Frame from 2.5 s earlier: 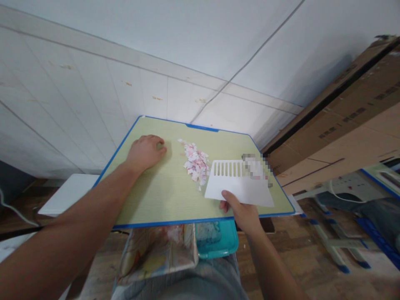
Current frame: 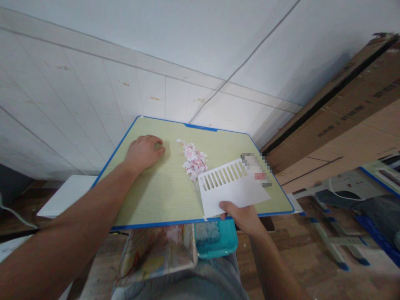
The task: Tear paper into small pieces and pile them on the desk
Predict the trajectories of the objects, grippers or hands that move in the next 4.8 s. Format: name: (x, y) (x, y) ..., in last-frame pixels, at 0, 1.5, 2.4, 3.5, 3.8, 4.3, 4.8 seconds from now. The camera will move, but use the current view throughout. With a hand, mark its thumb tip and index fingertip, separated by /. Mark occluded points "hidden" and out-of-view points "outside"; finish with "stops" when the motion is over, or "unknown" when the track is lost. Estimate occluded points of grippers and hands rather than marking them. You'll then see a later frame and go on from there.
white slotted plastic panel: (231, 187) (237, 177) (238, 180) (238, 180) (237, 181) stops
right hand: (219, 203)/(226, 215) (220, 184)/(222, 199) (221, 185)/(222, 201) (224, 192)/(227, 205) (223, 193)/(226, 205) (223, 195)/(225, 209) (224, 196)/(227, 206)

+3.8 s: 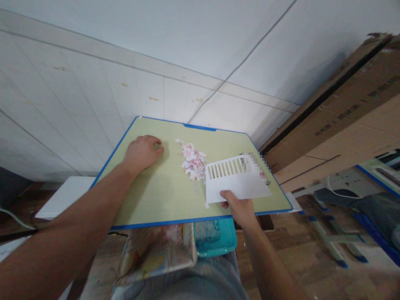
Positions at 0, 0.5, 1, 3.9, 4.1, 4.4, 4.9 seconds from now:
white slotted plastic panel: (236, 180) (237, 183) (237, 182) hidden hidden (229, 169) (226, 173)
left hand: (161, 147)/(160, 145) (161, 147)/(159, 144) (161, 147)/(158, 143) (147, 173)/(145, 162) stops

